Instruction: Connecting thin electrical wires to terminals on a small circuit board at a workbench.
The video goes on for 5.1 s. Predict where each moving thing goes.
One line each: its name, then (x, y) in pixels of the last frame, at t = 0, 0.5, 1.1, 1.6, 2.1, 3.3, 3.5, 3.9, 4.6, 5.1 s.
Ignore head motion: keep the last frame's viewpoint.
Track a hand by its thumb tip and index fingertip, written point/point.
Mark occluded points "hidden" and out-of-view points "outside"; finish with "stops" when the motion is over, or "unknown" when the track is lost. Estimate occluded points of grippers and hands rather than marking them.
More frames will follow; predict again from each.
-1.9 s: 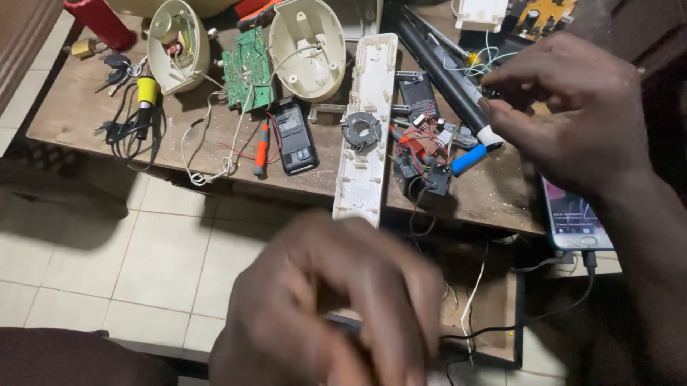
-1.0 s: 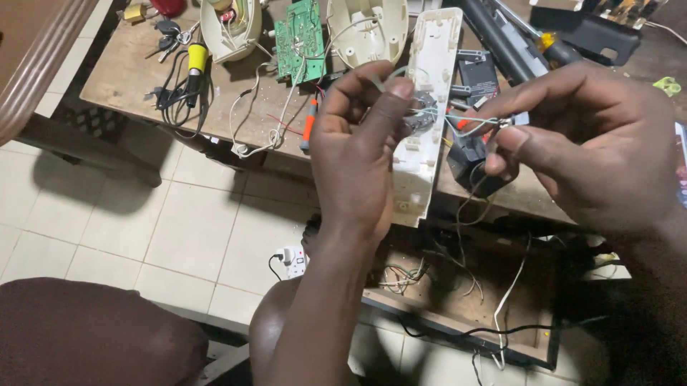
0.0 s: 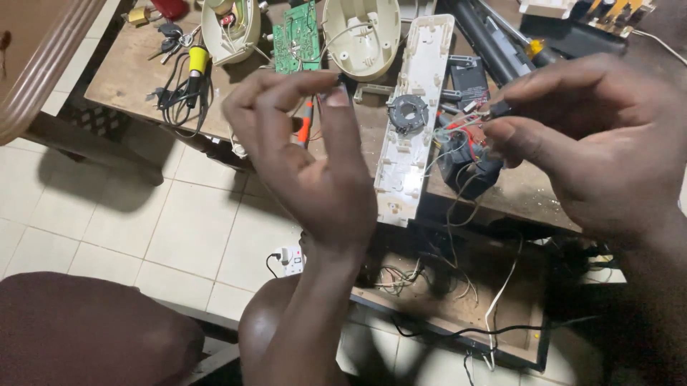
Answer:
small black switch with green and white wires: (496, 110) (483, 127) (471, 113) (475, 120) (485, 125) (481, 118) (484, 117) (486, 119) (489, 124) (493, 127)
left hand: (337, 100)/(337, 88) (472, 136)/(478, 116) (455, 118)/(462, 99) (466, 129)/(475, 104) (470, 129)/(483, 112) (461, 122)/(469, 108) (468, 128)/(473, 106) (478, 135)/(477, 110) (476, 135)/(485, 115) (479, 137)/(487, 116)
right hand: (488, 127)/(521, 96) (472, 133)/(501, 118) (480, 118)/(491, 107) (482, 126)/(490, 128) (491, 125)/(497, 127) (490, 127)/(491, 108) (493, 127)/(492, 104) (487, 129)/(494, 108) (487, 130)/(489, 112) (494, 129)/(489, 118)

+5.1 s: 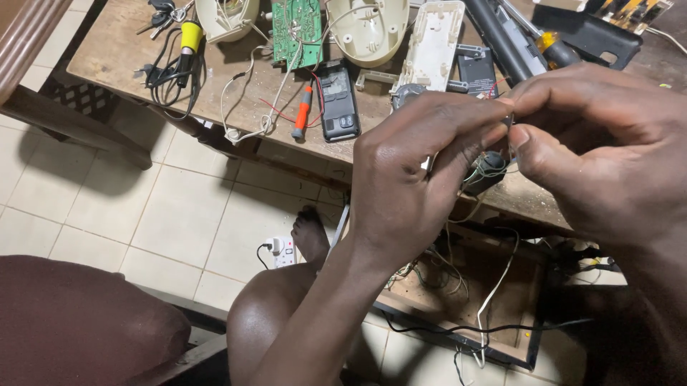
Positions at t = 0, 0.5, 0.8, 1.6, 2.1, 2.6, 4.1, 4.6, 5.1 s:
small black switch with green and white wires: (509, 120) (517, 113) (511, 114) (509, 104) (512, 107) (516, 112) (666, 1) (530, 62) (530, 62)
left hand: (495, 131)/(507, 107) (510, 135)/(512, 94) (513, 134)/(513, 97) (488, 119)/(499, 83) (492, 120)/(504, 86) (508, 130)/(507, 97) (503, 154)/(503, 111) (500, 157)/(504, 119) (502, 152)/(507, 117)
right hand: (509, 123)/(504, 112) (530, 115)/(527, 100) (525, 126)/(533, 103) (521, 134)/(530, 96) (531, 116)/(529, 100) (525, 114)/(528, 110) (668, 8)/(668, 12) (646, 28)/(647, 23) (628, 74)/(637, 54)

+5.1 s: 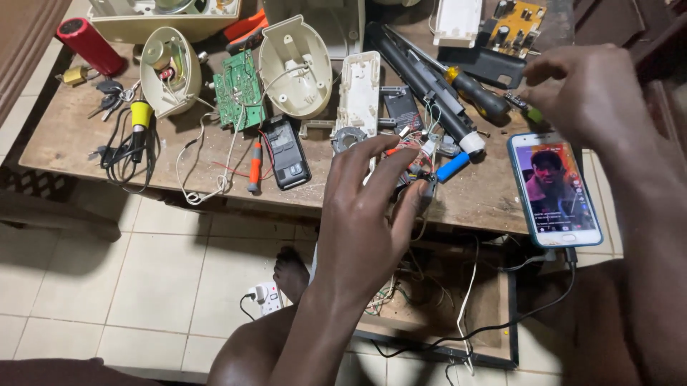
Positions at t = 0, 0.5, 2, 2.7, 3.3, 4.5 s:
small circuit board with blue LED and thin wires: (516, 101) (514, 94) (417, 178) (438, 151) (440, 161) (419, 170)
left hand: (421, 180)/(417, 152) (409, 176)/(406, 149) (404, 168)/(399, 152) (405, 187)/(389, 186) (398, 179)/(404, 156) (404, 172)/(406, 165)
right hand: (521, 92)/(524, 75) (515, 100)/(518, 86) (426, 184)/(414, 156) (451, 165)/(437, 143) (445, 172)/(430, 155) (433, 173)/(417, 157)

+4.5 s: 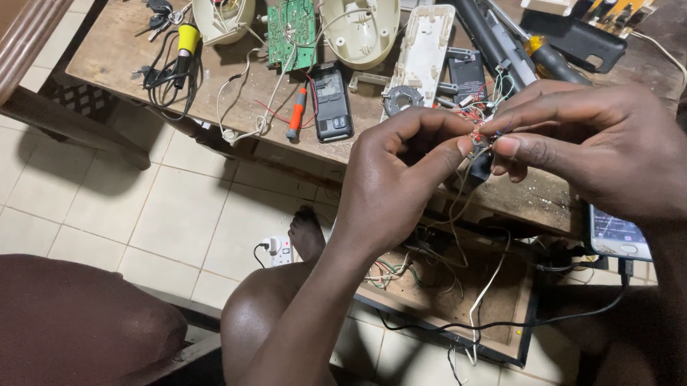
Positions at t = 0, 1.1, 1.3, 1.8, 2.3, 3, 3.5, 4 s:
small circuit board with blue LED and thin wires: (484, 143) (491, 127) (489, 126) (488, 123) (483, 121) (495, 107) (519, 99) (551, 107)
left hand: (469, 141)/(473, 133) (459, 142)/(463, 140) (459, 142)/(464, 140) (462, 140)/(460, 140) (459, 139)/(461, 137) (456, 132)/(458, 122) stops
right hand: (497, 149)/(482, 129) (494, 143)/(495, 103) (492, 140)/(494, 103) (489, 140)/(490, 105) (485, 140)/(491, 107) (507, 104)/(506, 88) (540, 93)/(533, 84) (576, 90)/(563, 94)

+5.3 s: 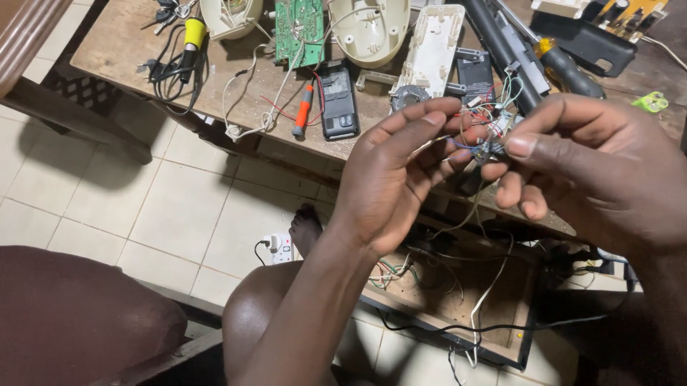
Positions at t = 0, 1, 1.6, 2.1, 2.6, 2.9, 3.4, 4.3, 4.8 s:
small circuit board with blue LED and thin wires: (492, 150) (492, 138) (496, 145) (495, 151) (499, 152) (500, 151) (495, 151) (480, 159) (471, 168)
left hand: (442, 120)/(456, 107) (458, 128)/(461, 115) (457, 127)/(460, 120) (460, 130)/(461, 122) (461, 131)/(463, 124) (461, 130)/(461, 123) (461, 130)/(462, 124) (453, 137)/(452, 136) (448, 145)/(451, 144)
right hand: (516, 149)/(509, 154) (514, 133)/(514, 146) (531, 122)/(517, 134) (519, 134)/(505, 115) (508, 138)/(505, 119) (508, 134)/(506, 122) (507, 132)/(506, 124) (501, 141)/(496, 137) (492, 145)/(487, 143)

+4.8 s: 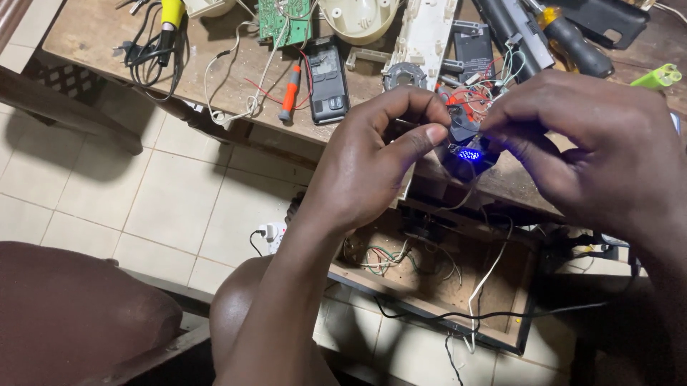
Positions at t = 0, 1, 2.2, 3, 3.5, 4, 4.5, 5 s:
left hand: (442, 129)/(445, 128) (435, 128)/(442, 126) (434, 127)/(441, 124) (435, 127)/(442, 125) (439, 127)/(444, 125) (441, 125)/(444, 125) (451, 121)/(454, 119) (450, 120)/(456, 116)
right hand: (489, 128)/(484, 125) (491, 136)/(479, 134) (479, 123)/(480, 121) (476, 123)/(479, 118) (474, 125)/(474, 114) (481, 123)/(484, 123) (480, 120)/(486, 114) (479, 121)/(485, 114)

